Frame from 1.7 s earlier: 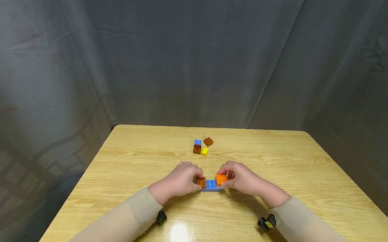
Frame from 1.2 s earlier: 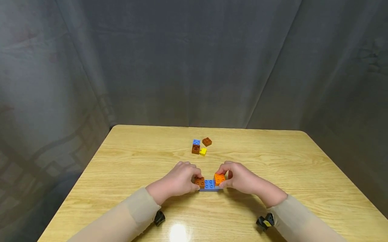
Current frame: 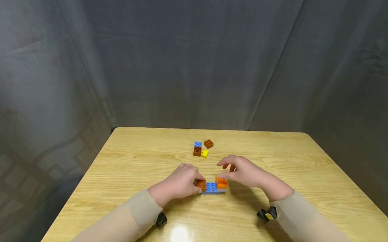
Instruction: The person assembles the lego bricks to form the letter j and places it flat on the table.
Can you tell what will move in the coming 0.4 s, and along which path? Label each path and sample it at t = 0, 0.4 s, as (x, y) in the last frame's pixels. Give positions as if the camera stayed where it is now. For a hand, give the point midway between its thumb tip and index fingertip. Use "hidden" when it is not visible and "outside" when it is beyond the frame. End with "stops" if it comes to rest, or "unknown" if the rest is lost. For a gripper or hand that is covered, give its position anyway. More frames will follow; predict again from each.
right hand: (220, 174) (210, 158)

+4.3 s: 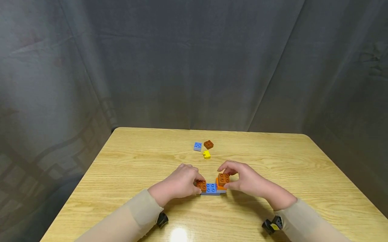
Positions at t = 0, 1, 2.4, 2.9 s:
right hand: (223, 182) (222, 185) (219, 164) (211, 154)

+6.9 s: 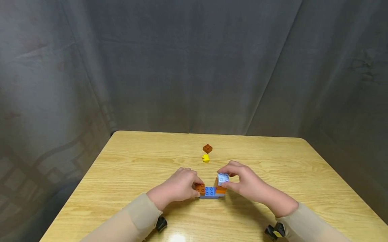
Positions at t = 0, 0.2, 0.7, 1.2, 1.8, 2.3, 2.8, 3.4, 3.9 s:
right hand: (221, 181) (221, 183) (221, 183) (221, 184) (221, 184) (221, 182) (222, 174) (221, 154) (212, 148)

